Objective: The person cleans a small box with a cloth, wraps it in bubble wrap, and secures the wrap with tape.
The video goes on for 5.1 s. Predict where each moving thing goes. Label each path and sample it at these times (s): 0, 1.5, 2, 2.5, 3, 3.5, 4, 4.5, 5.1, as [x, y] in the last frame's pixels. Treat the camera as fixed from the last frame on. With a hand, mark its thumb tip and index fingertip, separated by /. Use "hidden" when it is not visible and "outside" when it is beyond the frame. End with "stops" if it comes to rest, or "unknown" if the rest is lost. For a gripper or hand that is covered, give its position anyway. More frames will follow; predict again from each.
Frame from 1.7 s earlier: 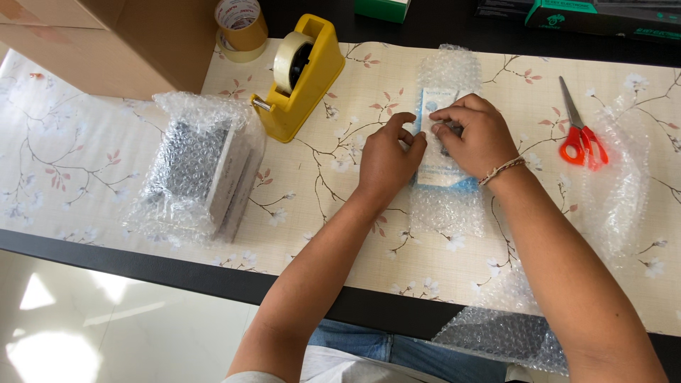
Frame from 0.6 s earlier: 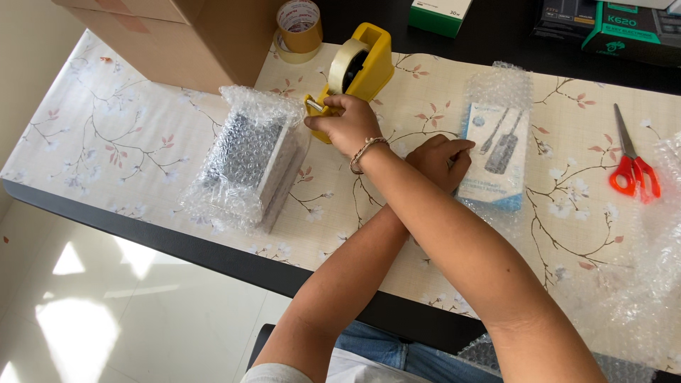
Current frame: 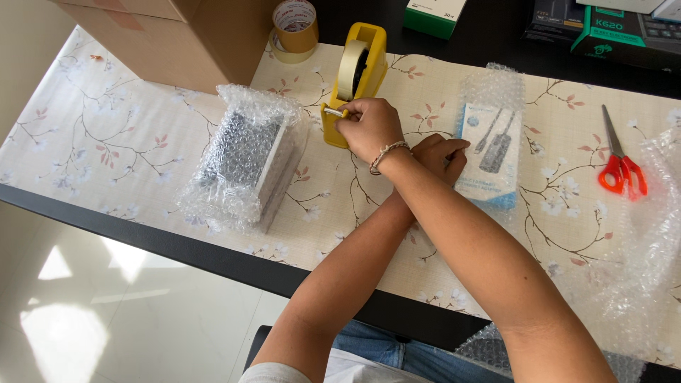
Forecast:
piece of clear tape: hidden hidden hidden hidden hidden hidden [446, 115] [456, 128] [451, 135]
left hand: [458, 147]/[464, 143] [456, 151]/[460, 146] [454, 150]/[459, 144] [456, 149]/[461, 144] [455, 150]/[460, 144] [457, 151]/[463, 146] [466, 160]/[458, 149] [473, 161]/[451, 144] [473, 160]/[451, 135]
right hand: [338, 122]/[336, 111] [325, 127]/[324, 132] [329, 123]/[327, 140] [323, 140]/[326, 136] [329, 121]/[324, 123] [321, 142]/[315, 149] [454, 119]/[447, 115] [472, 128]/[461, 124] [463, 139]/[451, 139]

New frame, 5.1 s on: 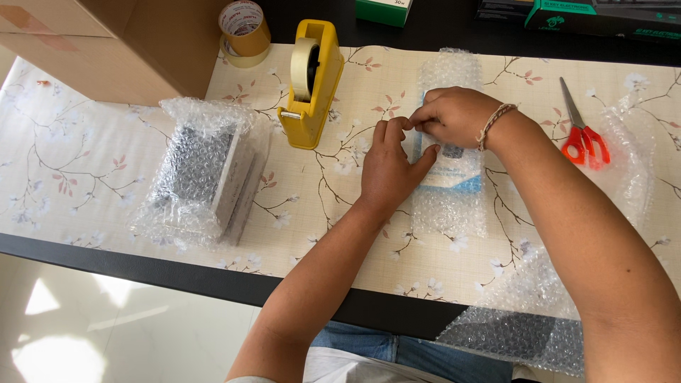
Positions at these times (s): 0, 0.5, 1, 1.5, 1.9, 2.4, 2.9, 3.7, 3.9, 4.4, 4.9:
small white and blue box in bubble wrap: [450, 144] [449, 144] [450, 143] [453, 140] [453, 141] [450, 142] [444, 165] [443, 170] stops
left hand: [433, 149]/[408, 127] [432, 150]/[411, 135] [432, 146]/[413, 124] [437, 145]/[420, 125] [437, 145]/[420, 127] [426, 137]/[415, 125] [425, 127]/[410, 119] [432, 109]/[432, 121] [455, 116]/[435, 124] [456, 113]/[441, 116] [452, 117]/[444, 111]
right hand: [423, 128]/[412, 130] [419, 129]/[409, 124] [420, 131]/[421, 100] [482, 90]/[499, 81] [471, 101]/[498, 86] [475, 99]/[501, 84] [463, 107]/[486, 89] [460, 116]/[462, 117] [462, 116]/[467, 120] [471, 96]/[486, 85] [457, 116]/[463, 113]

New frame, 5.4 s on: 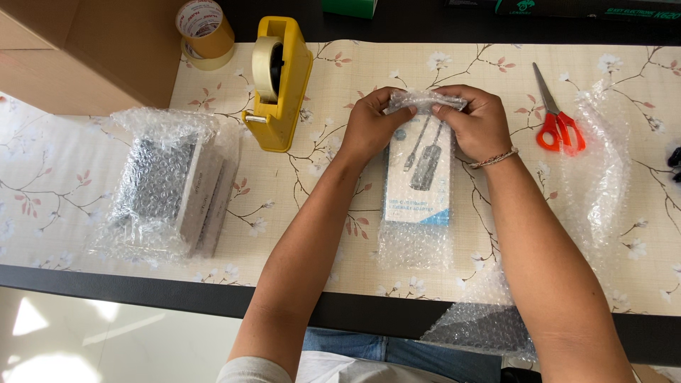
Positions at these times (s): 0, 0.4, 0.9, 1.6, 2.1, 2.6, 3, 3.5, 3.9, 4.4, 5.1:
left hand: [414, 113]/[412, 96] [403, 114]/[418, 97] [404, 116]/[419, 107] [408, 131]/[418, 103] [407, 131]/[417, 118] [413, 126]/[416, 119] [406, 127]/[410, 121] [408, 126]/[414, 119] [404, 129]/[410, 120] [400, 130]/[407, 123] [398, 131]/[406, 122]
right hand: [432, 111]/[435, 93] [445, 116]/[435, 96] [442, 124]/[435, 115] [439, 133]/[440, 127] [441, 134]/[440, 131] [440, 135]/[435, 126] [354, 134]/[349, 121] [250, 113]/[256, 123] [249, 106]/[251, 112] [240, 112]/[245, 115] [248, 128]/[248, 132]

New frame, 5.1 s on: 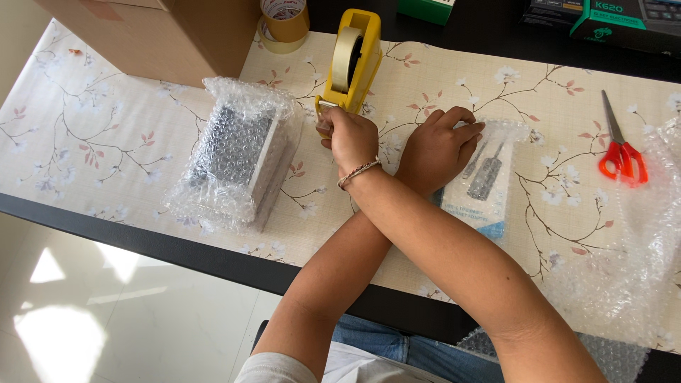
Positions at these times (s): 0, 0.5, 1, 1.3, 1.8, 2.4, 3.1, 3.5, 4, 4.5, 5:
piece of clear tape: hidden hidden [460, 116] [490, 126] [491, 126] [490, 132] [489, 137] [488, 142] hidden hidden hidden
left hand: [471, 135]/[480, 128] [473, 135]/[480, 130] [464, 141]/[465, 139] [473, 137]/[484, 130] [473, 139]/[486, 131] [476, 139]/[483, 133] [486, 146]/[488, 131] [478, 137]/[486, 132] [483, 139]/[486, 130] [481, 140]/[487, 132] [479, 141]/[490, 117]
right hand: [324, 111]/[320, 116] [315, 129]/[318, 133] [458, 107]/[453, 99] [498, 126]/[494, 121] [496, 122]/[519, 119] [497, 136]/[515, 130] [495, 143]/[509, 140] [493, 146]/[506, 143] [491, 148]/[500, 144] [492, 150]/[500, 144] [501, 141]/[503, 129]

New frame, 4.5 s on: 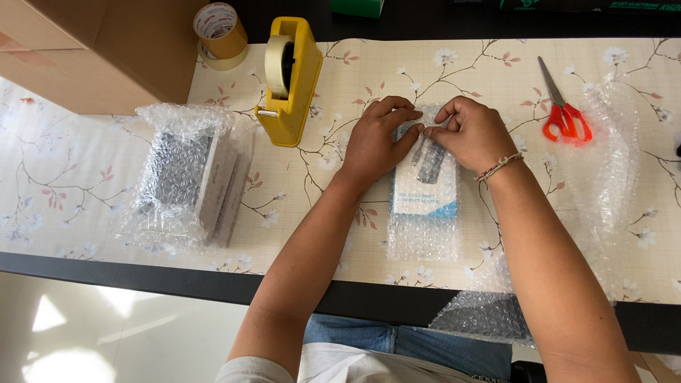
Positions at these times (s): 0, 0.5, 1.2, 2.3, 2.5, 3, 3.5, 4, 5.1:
small white and blue box in bubble wrap: [426, 163] [425, 162] [426, 163] [425, 126] [427, 121] [434, 95] [434, 95] [439, 100] [429, 99]
left hand: [417, 125]/[421, 116] [415, 126]/[419, 102] [412, 121]/[415, 103] [383, 141]/[410, 125] [384, 131]/[411, 117] [404, 148]/[421, 104] [411, 148]/[434, 124] [427, 143]/[413, 143] [423, 119]/[406, 126]
right hand: [433, 133]/[440, 125] [439, 123]/[438, 111] [443, 133]/[443, 112] [464, 167]/[450, 135] [455, 174]/[442, 138] [475, 135]/[466, 102] [459, 149]/[444, 127] [445, 149]/[448, 144] [451, 128]/[444, 123]

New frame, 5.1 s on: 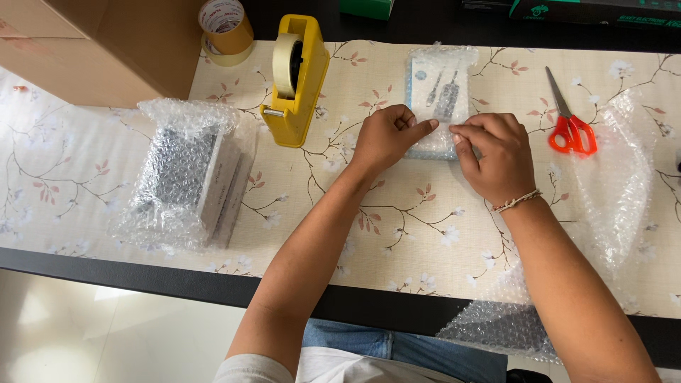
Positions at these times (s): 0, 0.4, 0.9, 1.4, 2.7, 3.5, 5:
small white and blue box in bubble wrap: [439, 104] [441, 104] [439, 102] [439, 102] [424, 103] [423, 105] [439, 99]
left hand: [433, 124]/[415, 130] [428, 115]/[413, 131] [433, 126]/[435, 124] [425, 130]/[429, 125] [415, 130]/[420, 126] [416, 130]/[419, 127] [427, 135]/[425, 127]
right hand: [460, 134]/[453, 129] [451, 134]/[451, 131] [451, 132]/[451, 119] [326, 119]/[325, 106] [249, 102]/[254, 109] [244, 124]/[248, 131] [423, 121]/[417, 116]

